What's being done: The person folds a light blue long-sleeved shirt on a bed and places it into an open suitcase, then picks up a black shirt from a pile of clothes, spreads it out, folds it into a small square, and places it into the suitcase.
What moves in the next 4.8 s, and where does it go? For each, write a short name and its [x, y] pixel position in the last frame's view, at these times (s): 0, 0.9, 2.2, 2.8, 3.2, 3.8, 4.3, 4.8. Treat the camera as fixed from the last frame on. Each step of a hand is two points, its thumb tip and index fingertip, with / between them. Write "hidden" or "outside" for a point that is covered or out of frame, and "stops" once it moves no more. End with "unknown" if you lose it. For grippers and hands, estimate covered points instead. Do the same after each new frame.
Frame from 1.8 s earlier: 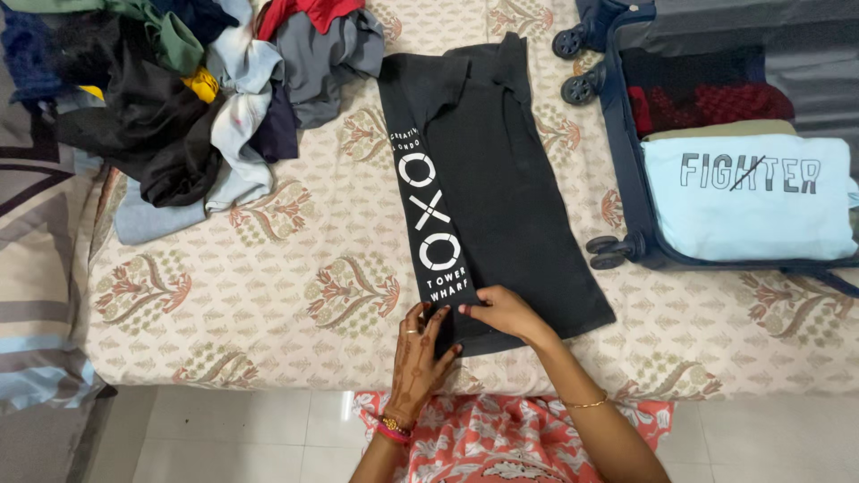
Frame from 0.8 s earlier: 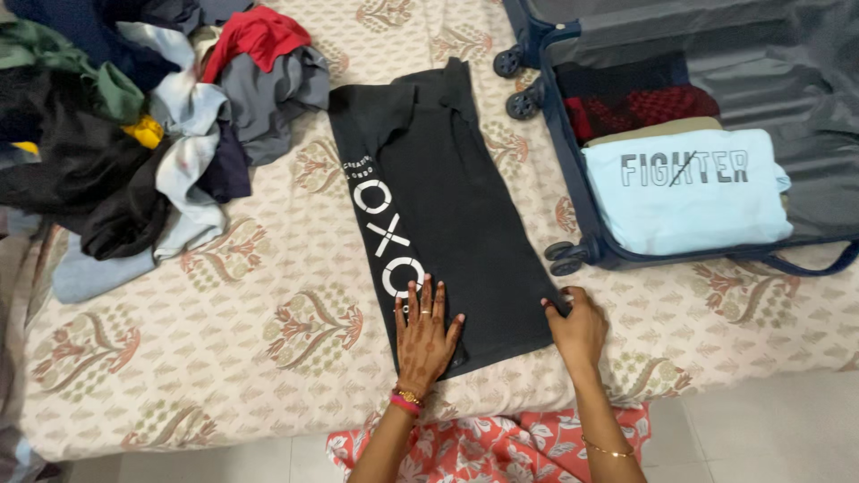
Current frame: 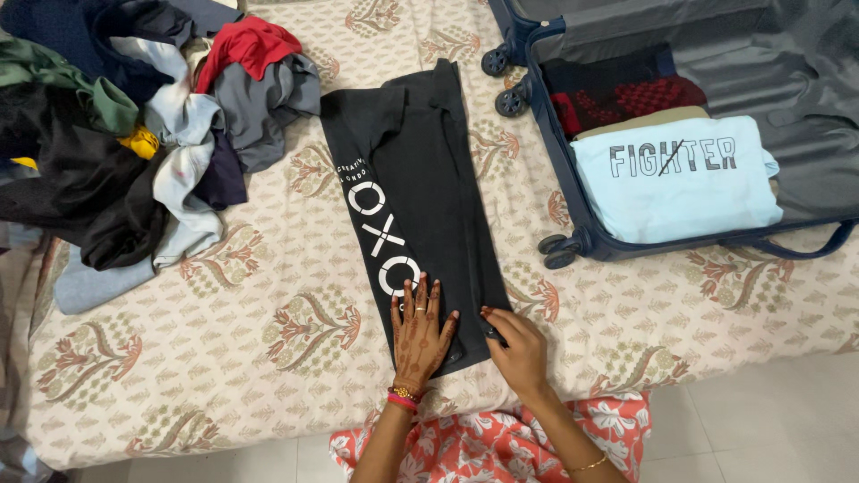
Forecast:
black T-shirt with white OXO print: [416, 225] [422, 224] [431, 222] [429, 222] [430, 220] [434, 228] [426, 228] [424, 231]
left hand: [455, 313]/[434, 281] [426, 221]/[405, 200] [410, 192]/[389, 179] [409, 193]/[388, 178] [410, 194]/[389, 181] [413, 195]/[391, 180] [417, 206]/[395, 185] [450, 193]/[437, 192]
right hand: [490, 335]/[488, 313] [476, 213]/[476, 205] [393, 146]/[384, 118] [381, 135]/[380, 103] [380, 112]/[383, 97] [413, 142]/[426, 116] [449, 236]/[462, 202] [467, 320]/[480, 294]

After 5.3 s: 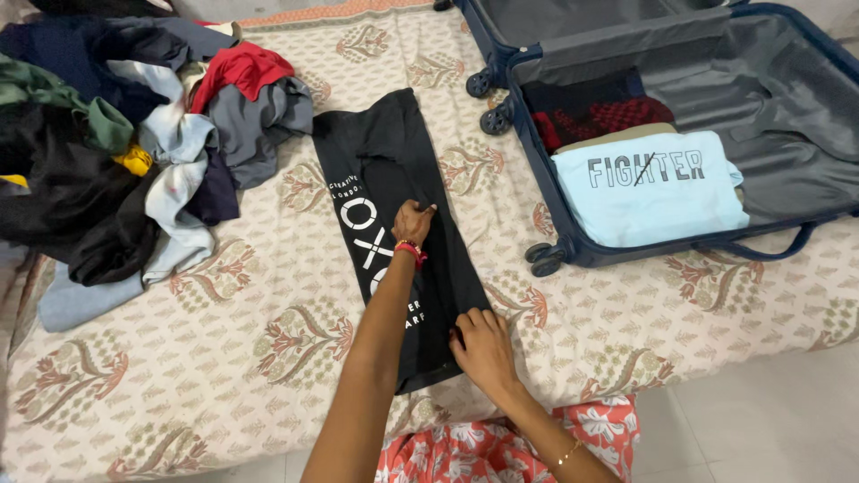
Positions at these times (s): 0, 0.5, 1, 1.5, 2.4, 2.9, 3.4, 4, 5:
black T-shirt with white OXO print: [405, 239] [405, 240] [406, 242] [399, 226] [393, 215] [386, 192] [385, 178] [381, 173] [381, 190]
left hand: [436, 206]/[417, 204] [448, 232]/[449, 206] [414, 312]/[424, 289] [426, 387]/[423, 346] [407, 362]/[411, 333] [359, 231]/[362, 212] [352, 190]/[352, 168] [383, 222]/[370, 201] [377, 267]/[376, 248]
right hand: [454, 336]/[460, 331] [467, 329]/[476, 322] [493, 344]/[485, 322] [483, 367]/[459, 337] [481, 319]/[460, 313] [434, 211]/[420, 203] [416, 168]/[407, 158] [396, 215]/[403, 187] [451, 248]/[434, 233]

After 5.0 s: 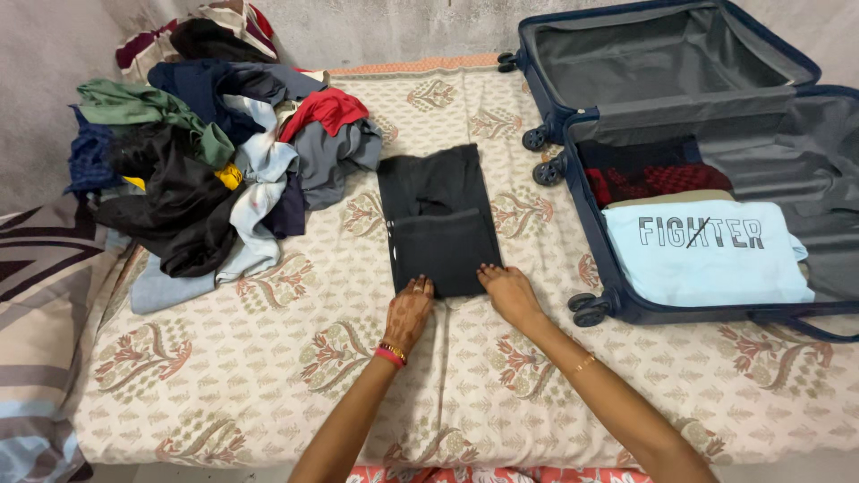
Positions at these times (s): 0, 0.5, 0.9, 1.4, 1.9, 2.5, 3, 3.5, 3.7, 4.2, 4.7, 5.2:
black T-shirt with white OXO print: [438, 224] [460, 328] [458, 291] [460, 270] [455, 263] [454, 268] stops
left hand: [425, 295]/[426, 277] [427, 425]/[438, 416] [413, 333]/[411, 308] [412, 239]/[404, 225] [431, 241]/[427, 223] [451, 257]/[440, 234] [453, 258]/[440, 235] [450, 256]/[439, 234] [448, 257]/[437, 236] [422, 252]/[389, 247] [411, 257]/[384, 266] [411, 255]/[389, 251]
right hand: [498, 286]/[482, 270] [548, 421]/[522, 415] [524, 324]/[509, 308] [492, 232]/[496, 218] [475, 245]/[473, 217] [455, 252]/[468, 225] [457, 253]/[471, 227] [459, 252]/[474, 228] [458, 254]/[473, 230] [469, 249]/[488, 228] [481, 247]/[524, 246] [493, 250]/[509, 243]

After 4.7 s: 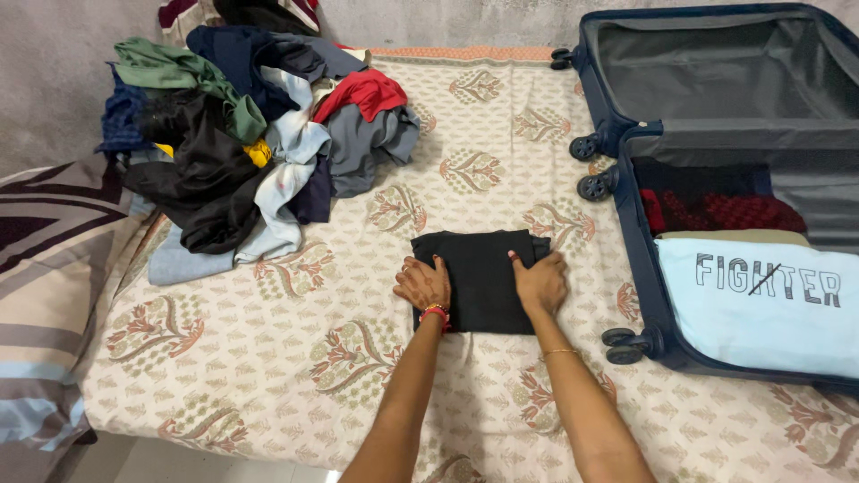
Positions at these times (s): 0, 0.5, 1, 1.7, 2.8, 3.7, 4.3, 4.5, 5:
black T-shirt with white OXO print: [482, 282] [482, 275] [493, 261] [647, 200] [704, 195] [697, 197] [705, 197] stops
left hand: [436, 255]/[408, 261] [436, 253]/[414, 247] [446, 236]/[425, 221] [601, 157]/[582, 155] [662, 159]/[655, 134] [665, 186]/[659, 164] [598, 167]/[593, 142] [536, 155]/[528, 133] [358, 183]/[343, 165]
right hand: [511, 254]/[556, 258] [522, 258]/[539, 253] [546, 241]/[555, 233] [723, 176]/[736, 177] [766, 169]/[778, 170] [754, 201]/[754, 203] [624, 172]/[626, 154] [553, 158]/[553, 143] [366, 184]/[362, 167]

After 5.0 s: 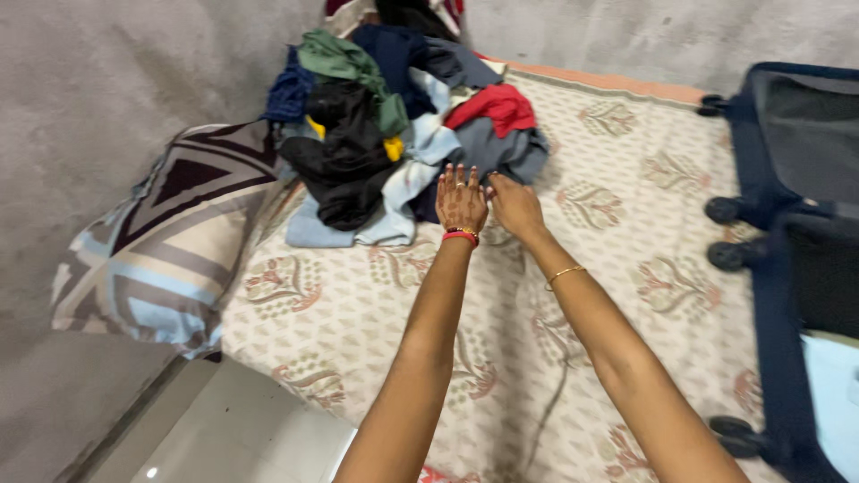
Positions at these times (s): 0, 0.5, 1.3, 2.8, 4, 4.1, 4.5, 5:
black trousers with elastic waistband: [344, 154] [344, 154] [365, 157] [575, 306] [600, 290] [608, 296] [606, 343] [605, 351]
left hand: [483, 187]/[473, 167] [388, 170]/[375, 149] [395, 196]/[383, 190] [534, 324]/[503, 278] [569, 328]/[565, 311] [567, 342]/[576, 327] [545, 358]/[517, 323] [539, 345]/[543, 338]
right hand: [492, 190]/[492, 174] [399, 173]/[400, 152] [406, 198]/[384, 163] [629, 361]/[669, 347] [581, 390]/[597, 337] [596, 398]/[609, 353] outside/[663, 459] [655, 422]/[648, 406]

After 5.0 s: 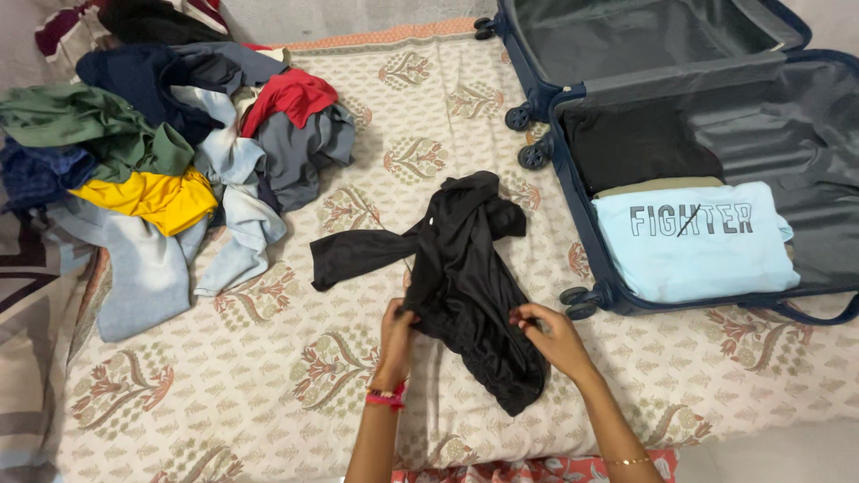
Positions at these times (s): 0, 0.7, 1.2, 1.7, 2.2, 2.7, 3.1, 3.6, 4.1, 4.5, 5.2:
black trousers with elastic waistband: [463, 288] [426, 312] [428, 308] [412, 251] [410, 255] [417, 263] [422, 260] [425, 257] [434, 253] [433, 237] [437, 236]
left hand: [414, 310]/[416, 302] [328, 374]/[333, 347] [334, 367]/[336, 339] [344, 349]/[337, 330] [329, 349]/[339, 339] [362, 355]/[345, 335] [380, 353]/[344, 341] [381, 344]/[349, 327] [420, 342]/[388, 317] [478, 336]/[461, 299] [462, 364]/[486, 310]
right hand: [521, 326]/[512, 316] [496, 294]/[499, 269] [468, 242]/[454, 188] [452, 144]/[450, 101] [457, 327]/[490, 301] [500, 328]/[522, 293] [511, 344]/[531, 320] [547, 319]/[552, 305] [548, 327]/[564, 305] [492, 329]/[500, 306] [493, 351]/[505, 314]

